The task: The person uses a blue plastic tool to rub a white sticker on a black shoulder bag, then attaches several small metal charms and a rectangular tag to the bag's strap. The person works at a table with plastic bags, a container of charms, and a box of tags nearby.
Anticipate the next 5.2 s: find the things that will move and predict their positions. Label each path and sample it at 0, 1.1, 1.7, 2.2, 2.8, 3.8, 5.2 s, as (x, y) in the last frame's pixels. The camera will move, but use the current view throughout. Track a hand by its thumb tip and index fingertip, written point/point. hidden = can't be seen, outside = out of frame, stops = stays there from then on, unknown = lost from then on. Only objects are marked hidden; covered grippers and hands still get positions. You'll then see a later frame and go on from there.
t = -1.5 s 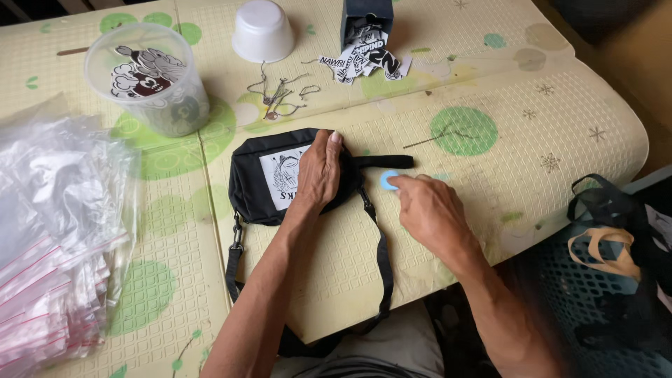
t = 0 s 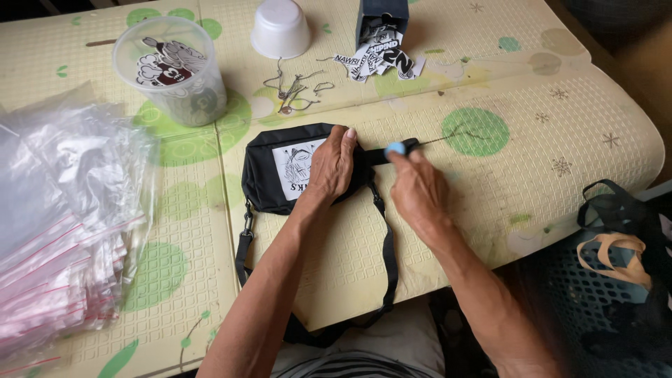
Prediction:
light blue plastic spoon: (400, 158) (264, 213) (259, 213) (259, 217) (253, 209) (263, 221) (259, 221)
left hand: (349, 131)/(351, 142) (243, 220)/(242, 198) (240, 220)/(236, 200) (237, 221)/(232, 200) (237, 221)/(228, 198) (254, 226)/(234, 198) (249, 228)/(240, 206)
right hand: (402, 177)/(386, 159) (276, 226)/(254, 205) (270, 217)/(246, 209) (269, 225)/(246, 212) (265, 217)/(244, 202) (272, 226)/(250, 217) (270, 229)/(248, 218)

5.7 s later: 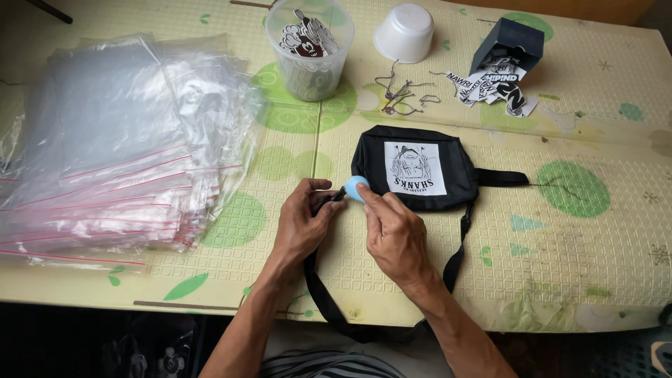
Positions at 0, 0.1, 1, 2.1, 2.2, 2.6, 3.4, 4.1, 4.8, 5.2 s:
light blue plastic spoon: (362, 195) (354, 205) (367, 199) (352, 211) (349, 208) (367, 206) (349, 230) (538, 200) (541, 209) (541, 209)
left hand: (337, 204)/(331, 185) (339, 205)/(330, 187) (343, 210)/(319, 187) (337, 213)/(313, 180) (339, 213)/(314, 181) (327, 198)/(314, 182) (322, 196)/(327, 186) (380, 220)/(382, 190) (390, 176)/(385, 179) (393, 176)/(387, 181)
right hand: (369, 206)/(355, 186) (357, 216)/(342, 199) (374, 213)/(362, 191) (359, 220)/(342, 206) (356, 217)/(340, 204) (377, 219)/(362, 197) (357, 236)/(338, 216) (526, 204)/(539, 195) (394, 212)/(393, 204) (352, 204)/(366, 201)

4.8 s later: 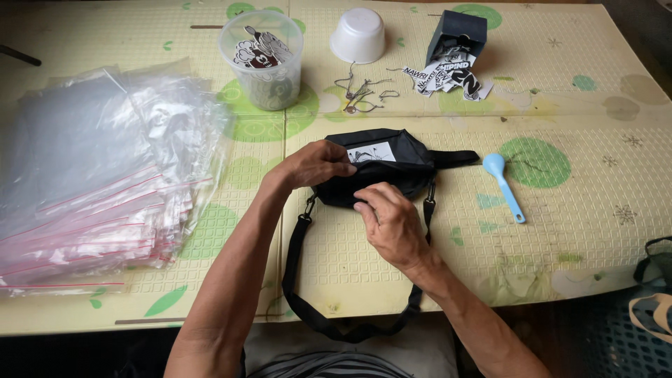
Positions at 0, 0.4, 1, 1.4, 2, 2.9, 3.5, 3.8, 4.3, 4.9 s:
left hand: (352, 170)/(348, 174) (352, 170)/(348, 175) (352, 174)/(346, 174) (361, 180)/(348, 175) (392, 195)/(387, 191) (397, 199)/(387, 187) (384, 197)/(384, 173) (396, 192)/(385, 177) (389, 191)/(385, 171) (416, 199)/(386, 174)
right hand: (355, 203)/(353, 196) (319, 202)/(332, 197) (342, 199)/(348, 205) (389, 207)/(400, 209) (411, 195)/(407, 191) (421, 186)/(421, 158) (403, 195)/(415, 158) (416, 184)/(418, 165) stops

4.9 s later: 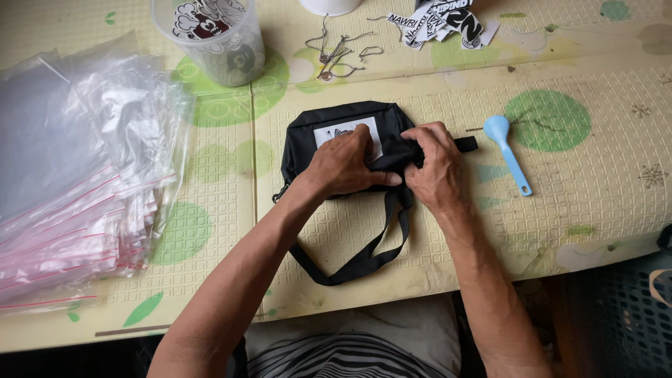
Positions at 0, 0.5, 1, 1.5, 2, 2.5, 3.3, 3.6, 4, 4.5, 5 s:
left hand: (400, 183)/(367, 154) (402, 190)/(367, 154) (398, 178)/(368, 152) (390, 175)/(367, 153) (378, 170)/(368, 149) (378, 171)/(367, 151) (374, 164)/(365, 149) (390, 174)/(366, 149) (389, 174)/(365, 147) (373, 168)/(364, 150) (374, 168)/(365, 149)
right hand: (405, 156)/(404, 135) (408, 168)/(404, 138) (416, 158)/(406, 137) (412, 164)/(404, 135) (414, 164)/(406, 137) (412, 166)/(407, 138) (398, 162)/(402, 133) (408, 161)/(405, 134) (416, 177)/(410, 135) (408, 166)/(406, 139) (416, 159)/(417, 139)

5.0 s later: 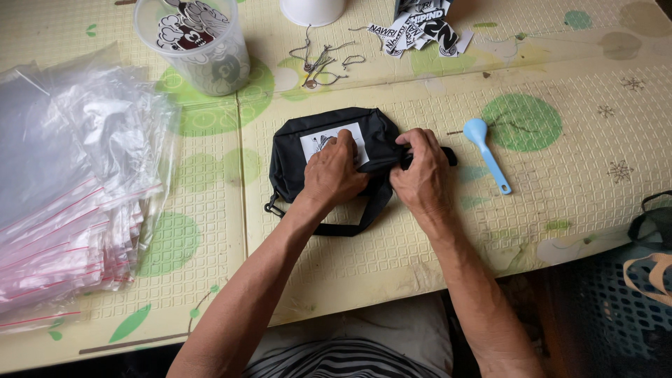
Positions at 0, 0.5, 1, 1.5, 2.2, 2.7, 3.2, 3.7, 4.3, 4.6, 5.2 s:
left hand: (361, 173)/(352, 154) (363, 173)/(352, 152) (376, 173)/(351, 156) (384, 177)/(351, 154) (360, 172)/(350, 151) (376, 178)/(350, 157) (364, 171)/(350, 152) stops
right hand: (401, 163)/(401, 144) (390, 170)/(397, 140) (393, 162)/(396, 140) (403, 162)/(395, 145) (386, 184)/(399, 165) (393, 168)/(404, 158) (379, 175)/(401, 152) (393, 161)/(405, 151) (391, 162)/(389, 135) (390, 150)/(391, 135) (380, 174)/(390, 139)

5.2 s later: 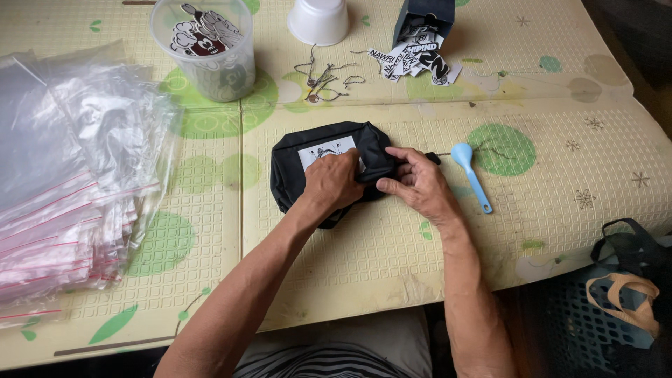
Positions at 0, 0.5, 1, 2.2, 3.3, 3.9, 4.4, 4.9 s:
left hand: (360, 184)/(353, 168) (359, 184)/(354, 173) (361, 183)/(354, 174) (353, 146)/(358, 182) (366, 185)/(357, 183) (344, 216)/(346, 197) (331, 216)/(334, 206) (350, 200)/(345, 195)
right hand: (378, 186)/(387, 155) (384, 177)/(389, 153) (388, 173)/(390, 152) (342, 220)/(353, 214) (357, 211)/(360, 211) (357, 215)/(362, 217) (389, 198)/(395, 199) (366, 189)/(392, 152)

